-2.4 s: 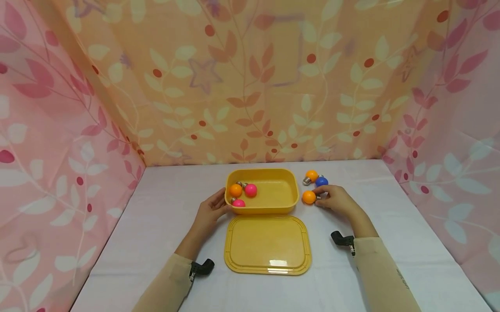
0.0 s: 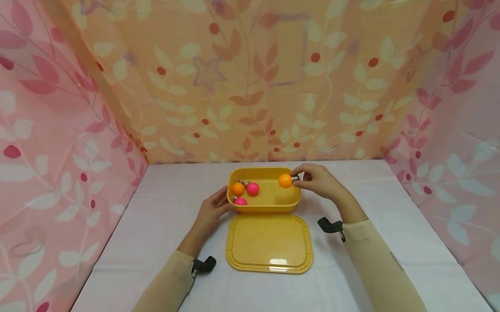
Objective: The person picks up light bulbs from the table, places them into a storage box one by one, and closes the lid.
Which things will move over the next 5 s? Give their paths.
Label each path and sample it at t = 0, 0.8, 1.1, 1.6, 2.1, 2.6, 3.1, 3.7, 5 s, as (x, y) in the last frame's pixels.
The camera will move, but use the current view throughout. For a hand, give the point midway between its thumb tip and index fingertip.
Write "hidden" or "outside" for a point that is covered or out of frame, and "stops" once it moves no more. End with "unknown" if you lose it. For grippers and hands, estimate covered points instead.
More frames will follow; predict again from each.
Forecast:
orange light bulb: (286, 181) (264, 185) (260, 191) (256, 198) (256, 200) (266, 199) stops
right hand: (291, 181) (268, 183) (263, 188) (258, 194) (257, 194) (260, 186) (264, 181) (271, 188) (288, 186)

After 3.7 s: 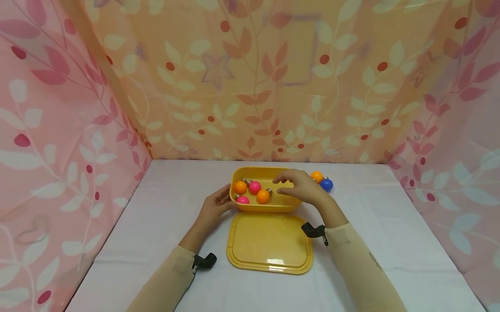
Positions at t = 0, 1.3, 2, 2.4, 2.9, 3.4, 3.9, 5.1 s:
blue light bulb: (327, 185) (327, 185) (327, 185) (327, 185) (327, 185) (327, 185) (328, 184) (334, 177)
right hand: (275, 188) (292, 187) (311, 176) (319, 174) (326, 173) (327, 179) (326, 184) (332, 177)

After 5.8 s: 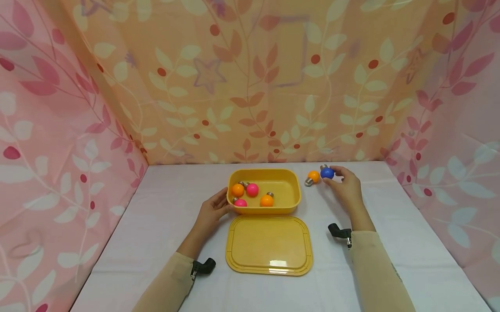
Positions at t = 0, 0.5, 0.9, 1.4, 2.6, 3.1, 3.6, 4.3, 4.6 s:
blue light bulb: (327, 173) (327, 169) (321, 168) (310, 168) (275, 169) (269, 173) (266, 179) (266, 185) (270, 182)
right hand: (328, 172) (328, 169) (322, 167) (310, 166) (275, 168) (270, 172) (266, 179) (261, 181) (264, 176)

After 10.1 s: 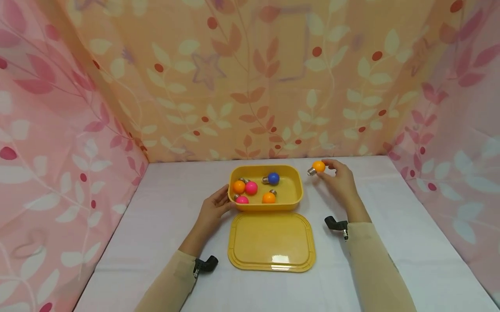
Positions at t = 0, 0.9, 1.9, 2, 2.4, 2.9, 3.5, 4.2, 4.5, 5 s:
orange light bulb: (318, 167) (295, 167) (283, 178) (283, 178) (281, 183) (281, 189) (291, 193) stops
right hand: (320, 167) (295, 167) (283, 178) (283, 178) (281, 183) (280, 187) (286, 178) (300, 193) (304, 202) (310, 214)

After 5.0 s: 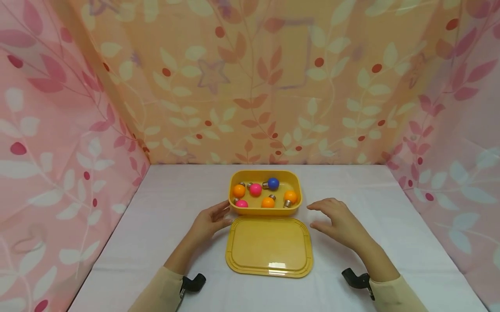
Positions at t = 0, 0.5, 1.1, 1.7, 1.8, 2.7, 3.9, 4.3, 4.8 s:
yellow box lid: (270, 247) (270, 247) (270, 247) (270, 247) (270, 247) (272, 240) (273, 230) (272, 228) (272, 218)
left hand: (230, 212) (232, 230) (229, 240) (230, 243) (230, 243) (229, 234) (229, 225) stops
right hand: (309, 219) (310, 229) (309, 243) (308, 246) (308, 246) (310, 238) (313, 229) stops

